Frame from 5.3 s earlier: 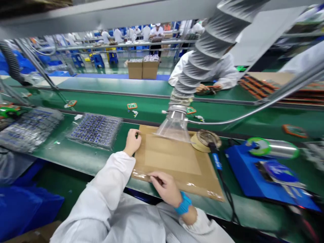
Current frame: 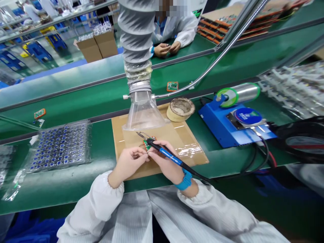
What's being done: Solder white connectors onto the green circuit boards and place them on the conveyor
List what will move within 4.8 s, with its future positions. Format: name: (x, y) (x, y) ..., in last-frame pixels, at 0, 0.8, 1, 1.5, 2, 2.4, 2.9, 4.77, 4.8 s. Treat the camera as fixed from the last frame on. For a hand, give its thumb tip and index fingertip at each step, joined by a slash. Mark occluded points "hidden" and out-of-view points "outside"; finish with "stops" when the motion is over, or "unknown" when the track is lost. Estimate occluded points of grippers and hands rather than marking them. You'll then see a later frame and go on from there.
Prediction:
blue soldering iron: (167, 154) (183, 159) (181, 161) (178, 162) (178, 162) (178, 162) (177, 163) (183, 161) (184, 162)
green circuit board in orange case: (148, 144) (152, 144) (152, 144) (152, 144) (152, 144) (152, 144) (152, 145) (85, 109) (85, 109)
green circuit board in orange case: (173, 86) (173, 86) (173, 86) hidden hidden hidden hidden (121, 103) (125, 106)
left hand: (151, 156)/(148, 158) (142, 146)/(142, 151) (142, 147)/(142, 151) (143, 147)/(143, 151) (143, 147)/(143, 151) (143, 147)/(143, 151) (143, 147)/(143, 151) (124, 112)/(121, 112) (124, 112)/(121, 112)
right hand: (149, 152)/(154, 145) (169, 154)/(168, 149) (168, 157)/(168, 155) (165, 156)/(166, 155) (165, 157)/(166, 156) (165, 157)/(165, 155) (164, 158)/(164, 156) (172, 156)/(172, 154) (172, 156)/(172, 154)

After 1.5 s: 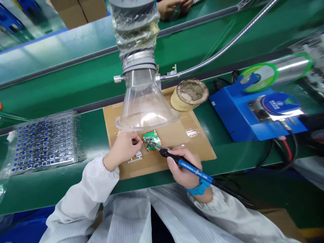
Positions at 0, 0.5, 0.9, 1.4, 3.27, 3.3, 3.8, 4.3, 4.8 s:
blue soldering iron: (184, 164) (184, 164) (184, 164) (183, 166) (190, 162) (191, 163) (182, 161) (158, 162) (160, 165)
green circuit board in orange case: (152, 140) (151, 140) (151, 140) (151, 140) (16, 116) stops
green circuit board in orange case: hidden hidden hidden hidden (111, 88) (116, 92) (137, 142) (138, 144) (143, 149)
left hand: (140, 142)/(140, 148) (141, 143)/(141, 148) (140, 143)/(140, 148) (140, 142)/(140, 148) (116, 99)/(113, 100) (116, 99)/(113, 100) (128, 154)/(132, 151) (48, 160)/(52, 157) (48, 163)/(50, 165)
right hand: (168, 156)/(168, 155) (168, 156)/(168, 156) (168, 157)/(168, 155) (166, 158)/(167, 156) (176, 155)/(176, 153) (176, 155)/(176, 153) (164, 154)/(167, 145) (150, 158)/(148, 145) (151, 162)/(148, 149)

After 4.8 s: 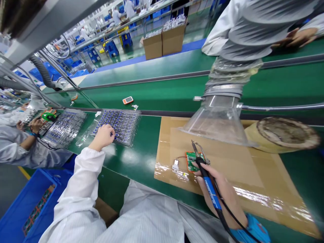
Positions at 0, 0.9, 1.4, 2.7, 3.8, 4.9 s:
blue soldering iron: (209, 186) (232, 182) (232, 180) (246, 193) (260, 201) (254, 200)
green circuit board in orange case: (194, 161) (203, 156) (203, 156) (200, 157) (201, 157) (117, 93)
left hand: (113, 135)/(113, 137) (201, 173)/(197, 174) (198, 167)/(197, 170) (184, 158)/(183, 162) (184, 158)/(184, 162) (153, 112)/(151, 108)
right hand: (197, 178)/(199, 164) (204, 168)/(214, 162) (205, 164)/(213, 162) (221, 178)/(222, 176) (228, 183)/(230, 179) (230, 182)/(233, 180)

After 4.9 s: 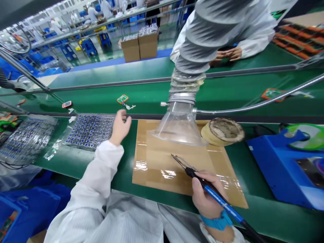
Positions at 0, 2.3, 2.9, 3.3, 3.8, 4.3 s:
blue soldering iron: (209, 190) (181, 166) (189, 170) stops
left hand: (129, 117)/(127, 112) (175, 169)/(174, 165) (169, 161)/(170, 163) stops
right hand: (192, 177)/(195, 175) (168, 162)/(178, 158) (173, 160)/(180, 156) stops

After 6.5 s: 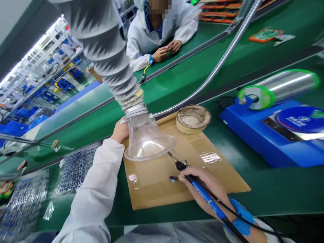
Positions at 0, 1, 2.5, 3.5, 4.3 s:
blue soldering iron: (200, 189) (180, 197) (191, 198) (200, 199) (222, 175)
green circuit board in orange case: hidden (130, 202) (144, 176) (143, 176) (129, 178)
left hand: (133, 122)/(132, 121) (162, 188)/(161, 189) (149, 172)/(148, 177) (150, 171)/(148, 177) (135, 165)/(131, 166)
right hand: (180, 175)/(181, 176) (158, 184)/(162, 179) (172, 187)/(173, 185) (178, 185)/(180, 184) (202, 165)/(204, 157)

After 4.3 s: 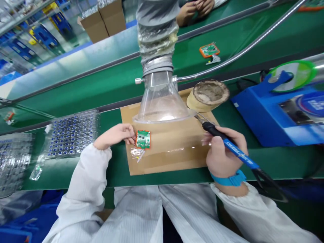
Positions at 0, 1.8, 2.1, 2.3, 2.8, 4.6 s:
blue soldering iron: (230, 145) hidden (215, 145) (217, 146) (216, 145) (228, 148)
green circuit board in orange case: (143, 139) (79, 84) stops
left hand: (137, 134)/(132, 135) (69, 129)/(71, 129) (68, 128)/(71, 127) (72, 123)/(73, 121) (73, 121)/(71, 122) unknown

